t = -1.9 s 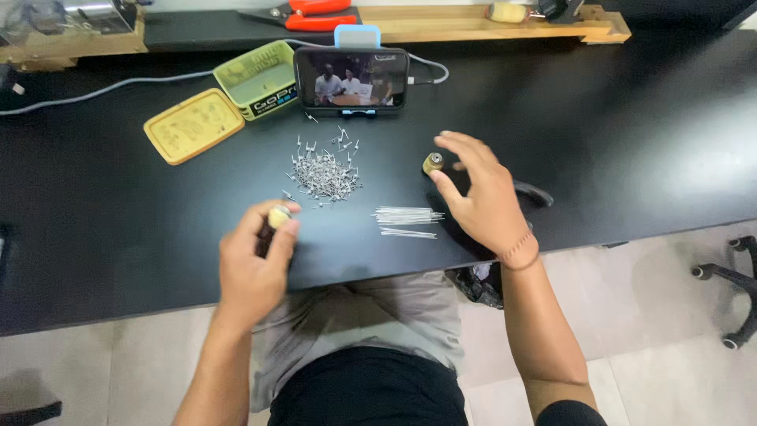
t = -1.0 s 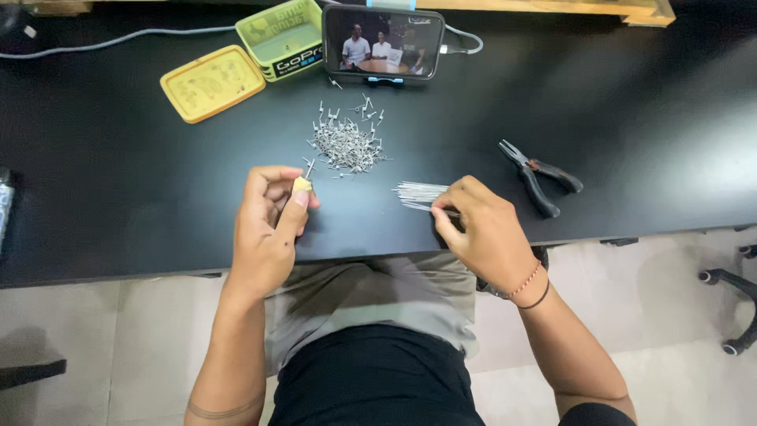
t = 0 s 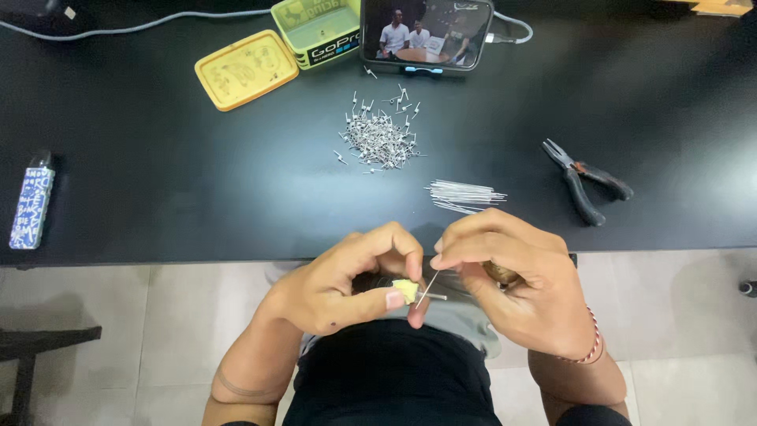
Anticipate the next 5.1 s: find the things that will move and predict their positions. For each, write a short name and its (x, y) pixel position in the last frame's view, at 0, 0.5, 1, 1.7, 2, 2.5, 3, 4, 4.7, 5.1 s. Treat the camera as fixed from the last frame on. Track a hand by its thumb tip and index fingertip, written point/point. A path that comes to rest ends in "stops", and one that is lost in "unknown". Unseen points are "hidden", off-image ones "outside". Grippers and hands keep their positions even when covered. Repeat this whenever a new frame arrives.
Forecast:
black coiling mandrel with yellow tape: (403, 290) (402, 291) (404, 286) (390, 237) (401, 239) (410, 237) (422, 250) (420, 237) (413, 229) (395, 218)
yellow-taped cylindrical winding cap: (500, 272) (488, 272) (487, 268) (472, 231) (466, 227) (446, 230) (455, 245) (451, 232) (448, 221) (479, 225)
short silver wire: (427, 290) (414, 295) (416, 288) (418, 245) (425, 246) (429, 248) (437, 242) (433, 231) (428, 225) hidden
left hand: (408, 299)/(413, 279) (409, 294)/(405, 282) (408, 291)/(404, 279) (391, 251)/(403, 232) (400, 252)/(415, 232) (415, 251)/(421, 233) (423, 256)/(431, 232) (420, 245)/(443, 214) (412, 238)/(411, 220) (371, 191)/(339, 109)
right hand: (461, 253)/(439, 265) (452, 257)/(426, 272) (454, 256)/(426, 270) (452, 247)/(479, 222) (457, 246)/(462, 222) (452, 245)/(453, 223) (466, 221)/(492, 260) (462, 203)/(464, 246) (450, 220)/(448, 219) (480, 211)/(474, 202)

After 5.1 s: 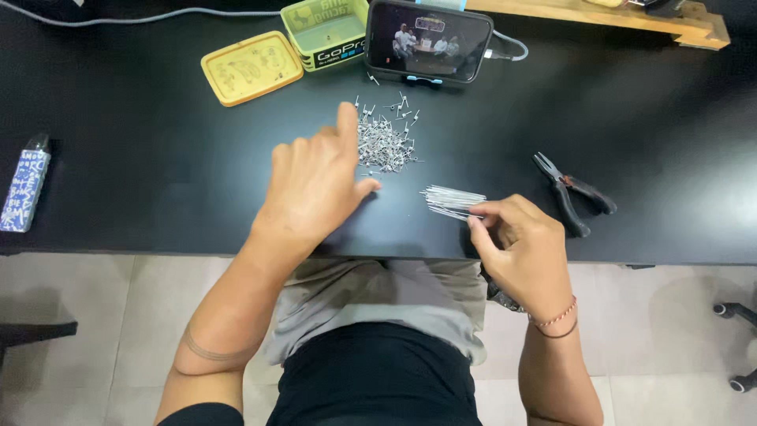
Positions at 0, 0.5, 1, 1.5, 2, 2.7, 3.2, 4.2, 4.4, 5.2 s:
black coiling mandrel with yellow tape: (396, 219) (375, 204) (411, 283) (413, 279) (402, 235) (410, 235) (418, 238) (410, 232) (411, 231) (419, 233)
yellow-taped cylindrical winding cap: (475, 231) (512, 237) (502, 274) (485, 258) (469, 243) (439, 230) (444, 233) stops
short silver wire: hidden (461, 218) (427, 282) (427, 276) (427, 245) (430, 248) (428, 245) (425, 252) (424, 250) hidden
left hand: (371, 194)/(345, 113) (394, 227)/(376, 186) (416, 286)/(414, 277) (413, 284)/(414, 275) (401, 248)/(416, 232) (416, 245)/(421, 233) (414, 242)/(443, 215) (421, 243)/(440, 205) (415, 248)/(430, 200) (416, 237)/(445, 213)
right hand: (475, 219)/(470, 209) (486, 221)/(488, 222) (460, 252)/(440, 263) (453, 252)/(438, 267) (452, 258)/(433, 239) (454, 233)/(450, 229) (468, 212)/(451, 234) (448, 244)/(450, 219) (450, 236)/(452, 214) (465, 203)/(468, 257)

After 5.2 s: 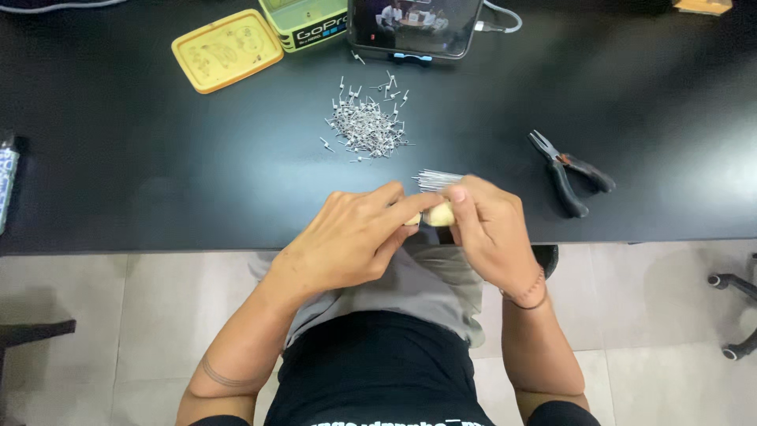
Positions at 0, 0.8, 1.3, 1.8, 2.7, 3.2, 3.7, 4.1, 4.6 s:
black coiling mandrel with yellow tape: (412, 220) (410, 213) (398, 216) (384, 219) (409, 228) (405, 215) (410, 216) (420, 221) (413, 218)
yellow-taped cylindrical winding cap: (440, 214) (440, 208) (500, 223) (507, 230) (493, 251) (462, 206) (444, 211) stops
short silver wire: hidden hidden hidden (456, 202) (427, 231) (426, 224) (431, 242) (430, 221) (428, 216)
left hand: (408, 225)/(438, 199) (407, 220)/(406, 209) (368, 175)/(338, 102) (396, 226)/(386, 200) (417, 240)/(431, 228) (404, 229)/(416, 214) (421, 225)/(424, 213) (416, 228)/(442, 202) (410, 221)/(434, 200)
right hand: (459, 187)/(464, 243) (450, 189)/(456, 236) (464, 204)/(458, 196) (478, 209)/(475, 208) (447, 238)/(436, 240) (463, 222)/(476, 195) (445, 223)/(451, 196) (471, 191)/(463, 228) (462, 195)/(440, 202)

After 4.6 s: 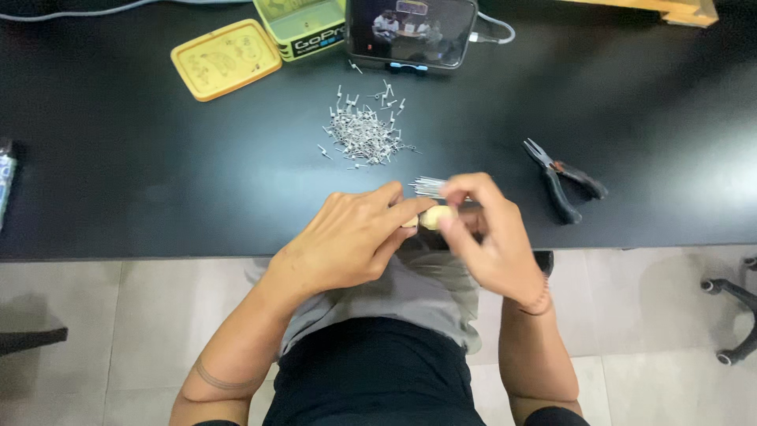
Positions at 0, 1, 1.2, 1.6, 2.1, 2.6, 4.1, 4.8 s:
black coiling mandrel with yellow tape: (409, 222) (407, 214) (374, 172) (351, 159) (368, 201) (409, 269) (397, 229) (405, 226)
yellow-taped cylindrical winding cap: (438, 218) (442, 209) (481, 198) (490, 211) (500, 227) hidden (477, 253) (439, 222)
short silver wire: hidden hidden hidden (430, 219) (454, 200) (421, 273) (418, 236) (424, 237)
left hand: (407, 226)/(431, 205) (408, 227)/(403, 202) (393, 202)/(379, 162) (377, 186)/(344, 145) (390, 219)/(365, 183) (411, 278)/(421, 266) (412, 239)/(418, 221) (417, 233)/(419, 222)
right hand: (458, 200)/(436, 208) (448, 209)/(445, 199) (483, 197)/(470, 175) (449, 231)/(448, 223) (467, 213)/(466, 214) (448, 240)/(430, 254) (434, 245)/(421, 238) (446, 231)/(448, 207)

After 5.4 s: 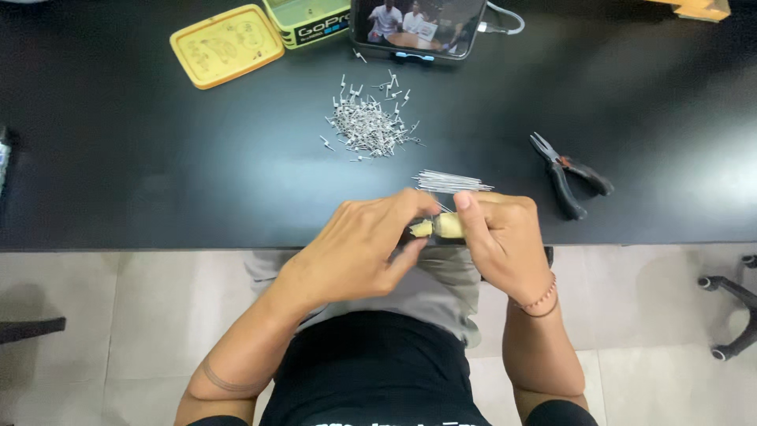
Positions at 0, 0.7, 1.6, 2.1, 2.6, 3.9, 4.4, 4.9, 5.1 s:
black coiling mandrel with yellow tape: (420, 228) (416, 218) (414, 215) (392, 203) (368, 190) (405, 218) (413, 221) (427, 227) (417, 221)
yellow-taped cylindrical winding cap: (450, 225) (444, 214) (444, 210) (473, 217) (501, 223) (465, 213) (447, 216) stops
short silver wire: (434, 222) hidden (427, 206) hidden hidden hidden hidden hidden hidden
short silver wire: hidden hidden hidden hidden (459, 200) (428, 232) (435, 233) (434, 202) (428, 232)
left hand: (420, 246)/(423, 218) (413, 222)/(437, 202) (411, 216)/(410, 207) (382, 182)/(351, 117) (389, 207)/(363, 170) (404, 231)/(416, 214) (417, 233)/(426, 217) (423, 232)/(449, 208) (418, 227)/(436, 212)
right hand: (461, 196)/(478, 244) (465, 194)/(443, 199) (459, 180)/(462, 238) (480, 203)/(465, 194) (474, 212)/(471, 213) (473, 227)/(462, 227) (458, 227)/(461, 204) (469, 190)/(478, 245) (443, 229)/(452, 208)

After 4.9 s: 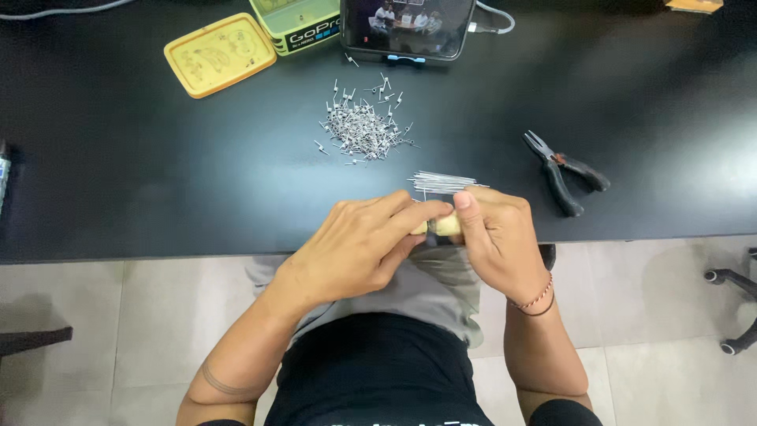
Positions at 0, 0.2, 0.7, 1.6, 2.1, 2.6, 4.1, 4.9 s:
black coiling mandrel with yellow tape: (419, 228) (409, 223) (406, 217) (410, 217) (410, 216) (412, 214) (364, 190) (364, 200)
yellow-taped cylindrical winding cap: (446, 225) (441, 221) (437, 214) (442, 212) (440, 213) (443, 209) hidden (499, 220)
short silver wire: (426, 204) (421, 234) (418, 221) (423, 213) (425, 213) (425, 210) hidden hidden
left hand: (415, 233)/(440, 209) (411, 228)/(428, 213) (411, 226)/(417, 215) (407, 226)/(408, 206) (404, 229)/(406, 206) (408, 228)/(409, 210) (387, 209)/(363, 172) (386, 217)/(363, 186)
right hand: (461, 191)/(472, 246) (437, 230)/(445, 208) (444, 224)/(447, 205) (445, 209)/(442, 209) (448, 209)/(443, 200) (454, 200)/(444, 212) (454, 216)/(459, 218) (466, 204)/(467, 203)

